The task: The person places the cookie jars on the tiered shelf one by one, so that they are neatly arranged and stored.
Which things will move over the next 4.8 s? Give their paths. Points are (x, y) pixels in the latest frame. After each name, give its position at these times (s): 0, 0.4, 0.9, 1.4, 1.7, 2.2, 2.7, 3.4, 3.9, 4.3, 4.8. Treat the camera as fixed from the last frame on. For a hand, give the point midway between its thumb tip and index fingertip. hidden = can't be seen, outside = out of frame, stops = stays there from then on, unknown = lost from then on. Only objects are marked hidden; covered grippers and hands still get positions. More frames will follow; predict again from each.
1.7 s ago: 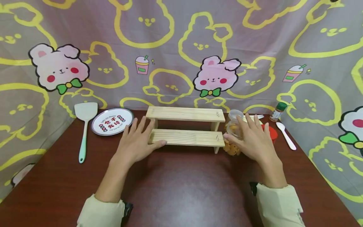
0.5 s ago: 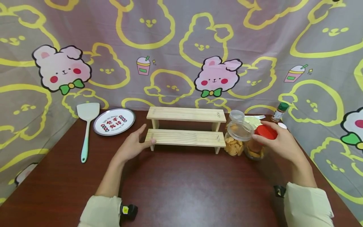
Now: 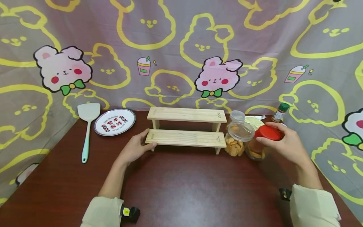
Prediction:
red-lidded cookie jar: (261, 143) (268, 140) (277, 126) (269, 114) (256, 110) (237, 107) (221, 107) (196, 104) (183, 99) (177, 99) (173, 98)
right hand: (263, 131) (272, 126) (281, 108) (272, 94) (258, 91) (236, 90) (217, 89) (191, 88) (177, 85) (170, 85) (167, 83)

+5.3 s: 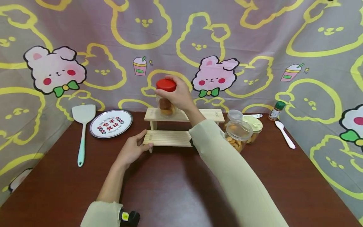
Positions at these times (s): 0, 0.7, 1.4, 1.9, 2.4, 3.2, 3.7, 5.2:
right hand: (160, 83) (157, 82) (164, 83) (177, 89) (191, 95) (209, 104) (220, 113) (236, 129)

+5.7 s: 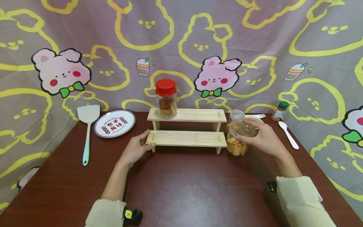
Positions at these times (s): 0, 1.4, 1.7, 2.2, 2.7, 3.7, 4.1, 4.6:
large clear-lidded cookie jar: (240, 137) (237, 120) (234, 117) (226, 113) (218, 109) (212, 105) (209, 102) (208, 100)
right hand: (239, 128) (240, 106) (236, 102) (229, 99) (220, 96) (212, 92) (210, 89) (208, 86)

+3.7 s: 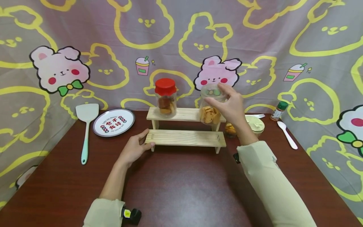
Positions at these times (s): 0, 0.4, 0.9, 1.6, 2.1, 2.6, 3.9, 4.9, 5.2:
large clear-lidded cookie jar: (212, 105) (209, 102) (208, 100) stops
small clear plastic cookie jar: (231, 127) (231, 127) (231, 127) (231, 127) (231, 127) (231, 127) (231, 127) (236, 124) (238, 123)
right hand: (211, 91) (210, 88) (208, 86) (211, 85) (219, 91) (228, 99) (233, 113) (235, 112) (237, 110)

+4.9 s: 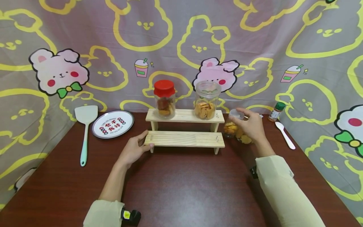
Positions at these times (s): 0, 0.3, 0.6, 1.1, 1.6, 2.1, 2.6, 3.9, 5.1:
small clear plastic cookie jar: (233, 124) (234, 122) (236, 122) (233, 120) (222, 118) (210, 121) (194, 124) (169, 128) (166, 127)
right hand: (234, 113) (235, 111) (236, 109) (232, 107) (222, 105) (209, 108) (192, 114) (164, 118) (160, 117)

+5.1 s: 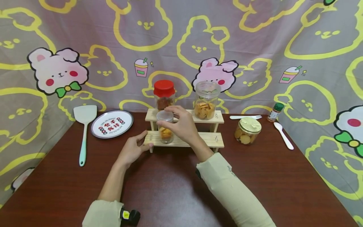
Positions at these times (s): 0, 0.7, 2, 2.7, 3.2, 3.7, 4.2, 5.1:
right hand: (160, 117) (169, 116) (209, 113) (233, 112) (243, 113) (249, 117) (249, 120) (247, 125)

